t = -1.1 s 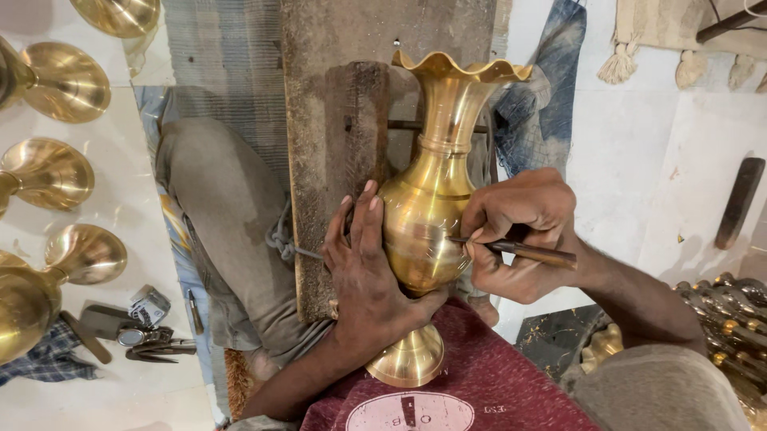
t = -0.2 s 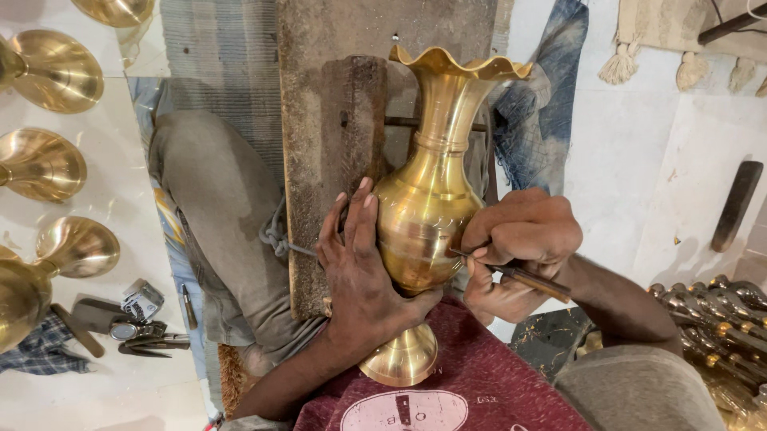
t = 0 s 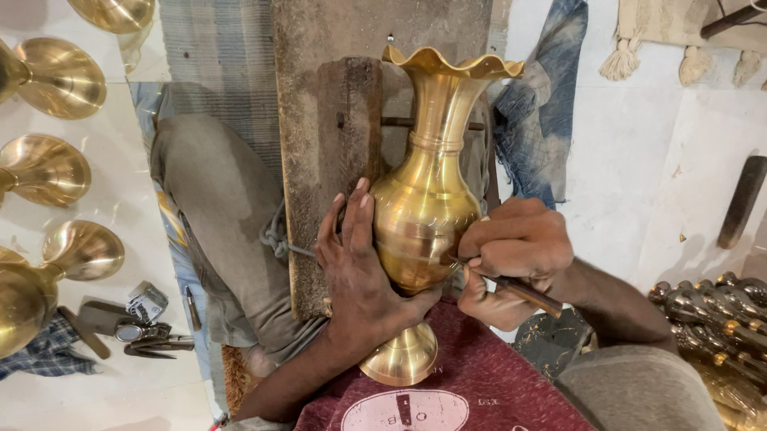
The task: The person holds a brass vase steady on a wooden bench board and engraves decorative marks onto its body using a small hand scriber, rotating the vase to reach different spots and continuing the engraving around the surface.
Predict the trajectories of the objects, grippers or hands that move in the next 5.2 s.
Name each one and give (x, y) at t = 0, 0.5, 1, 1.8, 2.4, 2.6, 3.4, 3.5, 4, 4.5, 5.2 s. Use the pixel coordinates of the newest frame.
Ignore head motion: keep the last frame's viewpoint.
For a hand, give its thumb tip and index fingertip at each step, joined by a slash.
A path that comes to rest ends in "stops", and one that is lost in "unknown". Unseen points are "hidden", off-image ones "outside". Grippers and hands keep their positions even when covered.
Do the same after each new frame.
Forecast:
brass vase with ruffled rim: (424, 213) (421, 212) (421, 209) (422, 213) (421, 216) (417, 213) (407, 217) (405, 213) (397, 215) (407, 217) (429, 216)
hand scriber with wooden handle: (509, 285) (493, 206) (497, 207) (502, 208) (500, 214) (499, 224) (477, 248) (480, 246) (472, 244) (487, 239) (511, 201)
left hand: (437, 284)/(364, 198) (435, 275)/(395, 228) (442, 275)/(383, 220) (441, 276)/(374, 220) (439, 274)/(377, 221) (434, 272)/(366, 210) (432, 271)/(349, 208) (431, 272)/(343, 201) (418, 275)/(342, 207) (423, 280)/(356, 211) (448, 282)/(350, 216)
right hand: (465, 266)/(503, 272) (504, 208)/(507, 212) (509, 208)/(512, 203) (514, 210)/(521, 211) (510, 213)/(513, 208) (508, 231)/(508, 219) (480, 246)/(489, 236) (476, 247)/(484, 237) (469, 243)/(477, 251) (491, 241)/(500, 236) (521, 208)/(518, 207)

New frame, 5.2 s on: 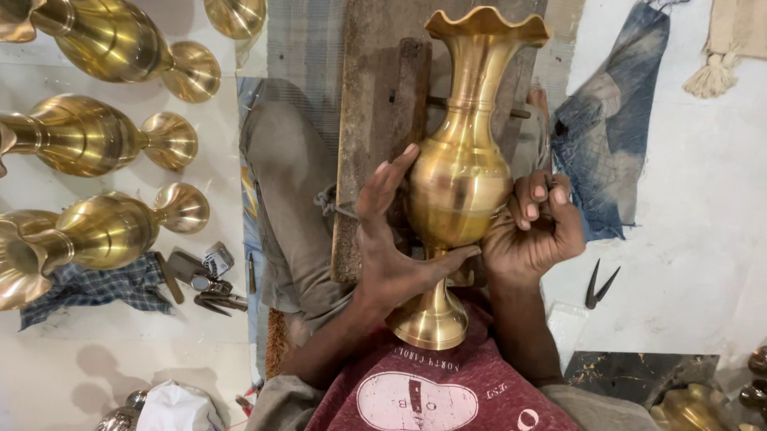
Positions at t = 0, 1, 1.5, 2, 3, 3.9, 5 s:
brass vase with ruffled rim: (458, 180) (460, 182) (459, 182) (457, 183) (449, 189) (436, 192) (443, 190)
hand scriber with wooden handle: (550, 186) (544, 179) (556, 188) (545, 179) (519, 213) (504, 251) (485, 289)
left hand: (474, 254)/(384, 165) (482, 253)/(411, 169) (474, 258)/(402, 159) (473, 255)/(405, 175) (466, 249)/(405, 174) (447, 255)/(392, 179) (459, 253)/(398, 172)
right hand: (560, 193)/(557, 192) (558, 182)/(550, 186) (570, 200)/(565, 201) (564, 190)/(559, 193) (526, 217)/(528, 216) (499, 234)/(503, 241) (474, 266)/(462, 268)

